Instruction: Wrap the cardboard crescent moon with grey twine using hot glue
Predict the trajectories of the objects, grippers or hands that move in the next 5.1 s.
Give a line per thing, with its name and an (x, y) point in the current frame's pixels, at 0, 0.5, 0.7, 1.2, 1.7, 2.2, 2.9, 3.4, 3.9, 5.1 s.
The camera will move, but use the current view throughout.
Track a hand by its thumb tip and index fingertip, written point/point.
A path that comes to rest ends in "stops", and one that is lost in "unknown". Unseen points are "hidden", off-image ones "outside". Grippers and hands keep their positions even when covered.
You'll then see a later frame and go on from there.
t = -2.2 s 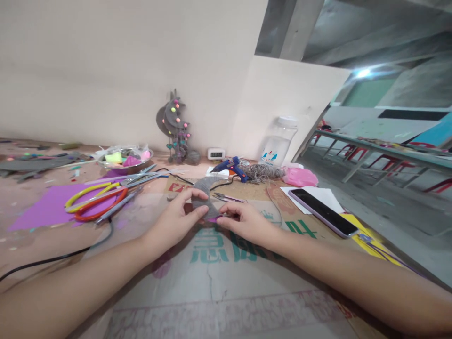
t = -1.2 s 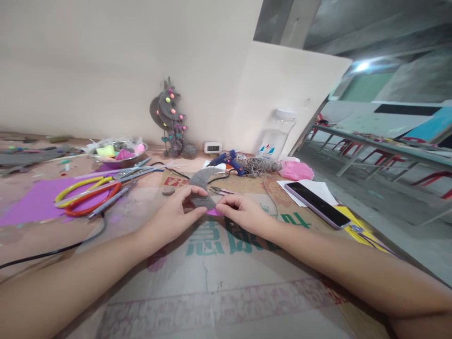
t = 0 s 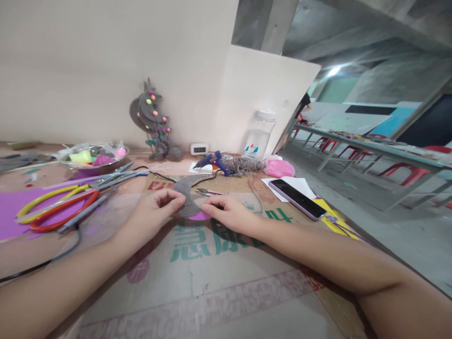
small metal snips with pink handles: (209, 192) (209, 192) hidden hidden hidden (208, 193) (225, 170) (198, 205) (198, 208) (198, 209)
left hand: (188, 198)/(185, 204) (189, 198)/(186, 204) (189, 202)/(189, 204) (187, 200)/(186, 186) (187, 198)/(186, 210) (182, 193)/(181, 205) (181, 191)/(177, 204) (189, 200)/(184, 206) (190, 201)/(184, 207) (189, 203)/(183, 210)
right hand: (202, 207)/(210, 217) (207, 198)/(200, 200) (199, 212)/(197, 208) (197, 214)/(203, 218) (201, 205)/(202, 209) (214, 190)/(211, 185) (228, 173)/(225, 164) (209, 209)/(202, 200) (207, 210)/(202, 201) (206, 211)/(202, 203)

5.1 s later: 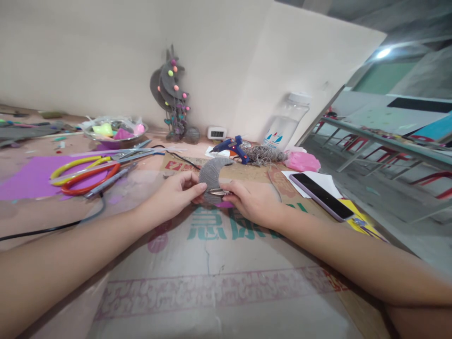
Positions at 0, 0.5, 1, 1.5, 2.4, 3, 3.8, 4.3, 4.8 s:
twine-wrapped crescent moon with purple tip: (210, 176) (203, 171) stops
left hand: (209, 186)/(202, 192) (206, 177)/(203, 182) stops

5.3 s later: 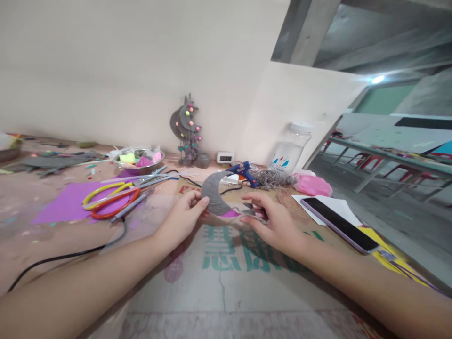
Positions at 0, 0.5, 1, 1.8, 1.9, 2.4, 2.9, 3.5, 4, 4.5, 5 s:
twine-wrapped crescent moon with purple tip: (210, 192) (204, 188) (214, 189) (222, 203) (222, 203) (223, 200) (223, 200) (221, 198) (224, 202) (223, 201) (221, 212)
small metal snips with pink handles: (251, 213) (240, 198) (235, 199) (242, 212) (242, 211) (242, 211) (245, 210) (242, 210) (246, 210) (243, 213) (243, 214)
left hand: (213, 197)/(208, 203) (204, 192)/(204, 198) (212, 196)/(210, 208) (215, 200)/(221, 213) (213, 197)/(220, 209) (216, 201)/(215, 211) (211, 195)/(210, 209) (216, 202)/(215, 210) (212, 197)/(210, 210) (219, 206)/(218, 210) (223, 207)/(221, 210)
right hand: (244, 215)/(242, 199) (230, 199)/(223, 203) (220, 200)/(229, 210) (227, 210)/(237, 222) (228, 210)/(237, 222) (228, 210)/(235, 221) (230, 207)/(237, 219) (229, 207)/(236, 219) (230, 207)/(240, 218) (229, 209)/(237, 220) (229, 214)/(222, 209)

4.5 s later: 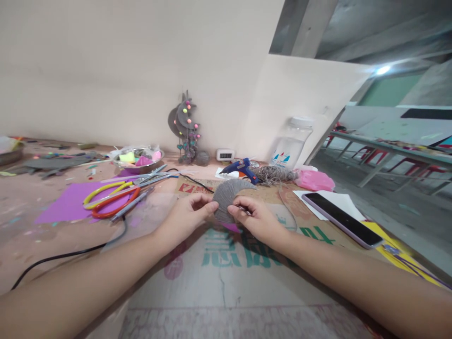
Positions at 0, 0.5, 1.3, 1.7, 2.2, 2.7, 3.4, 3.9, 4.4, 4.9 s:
twine-wrapped crescent moon with purple tip: (223, 199) (221, 209) (209, 193) (210, 194) (210, 195) (214, 199) (220, 207) (211, 196) (209, 191) (209, 192)
small metal snips with pink handles: (243, 210) (243, 211) (243, 203) (240, 209) (238, 206) (235, 193) (233, 200) (235, 196) (238, 213) (238, 209)
left hand: (219, 203)/(218, 208) (222, 204)/(221, 208) (217, 198)/(210, 212) (216, 197)/(208, 216) (214, 196)/(205, 214) (215, 202)/(208, 216) (220, 210)/(223, 217) (214, 198)/(206, 215) (210, 193)/(205, 210) (219, 200)/(210, 217)
right hand: (229, 206)/(237, 218) (229, 212)/(222, 206) (230, 203)/(228, 207) (226, 210)/(229, 220) (227, 210)/(226, 208) (238, 196)/(231, 190) (234, 203)/(226, 199) (237, 199)/(230, 193) (223, 215)/(223, 220) (225, 213)/(229, 223)

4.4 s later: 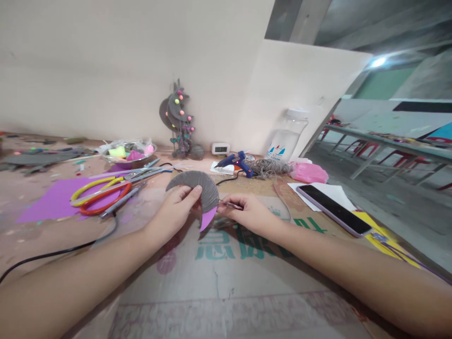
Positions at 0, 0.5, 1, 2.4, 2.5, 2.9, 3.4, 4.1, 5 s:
twine-wrapped crescent moon with purple tip: (203, 185) (203, 185) (199, 184) (196, 187) (196, 187) (197, 187) (192, 184) hidden (199, 182)
small metal snips with pink handles: (232, 205) (233, 202) (230, 190) (214, 214) (215, 214) (215, 213) (228, 193) hidden (247, 192)
left hand: (204, 186)/(199, 203) (213, 193)/(204, 210) (208, 190)/(202, 204) (205, 201)/(200, 219) (205, 202)/(200, 220) (206, 201)/(201, 218) (199, 196)/(194, 212) unknown
right hand: (217, 208)/(217, 214) (219, 206)/(223, 216) (232, 195)/(225, 185) (220, 219)/(219, 210) (221, 219)/(220, 210) (226, 217)/(219, 212) (230, 198)/(226, 188) (238, 185)/(235, 177) (234, 168)/(238, 168)

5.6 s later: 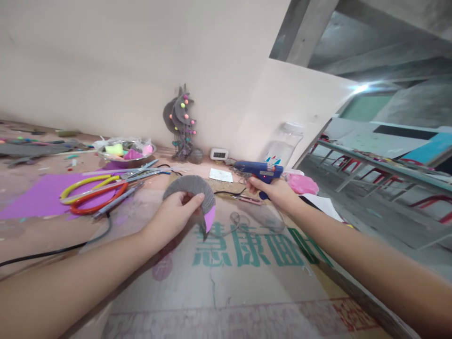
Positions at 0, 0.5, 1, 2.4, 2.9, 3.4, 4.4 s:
blue hot glue gun: (259, 171) (250, 223) (247, 224) stops
right hand: (248, 180)/(247, 186) (241, 235)/(246, 232) (237, 235)/(244, 233) stops

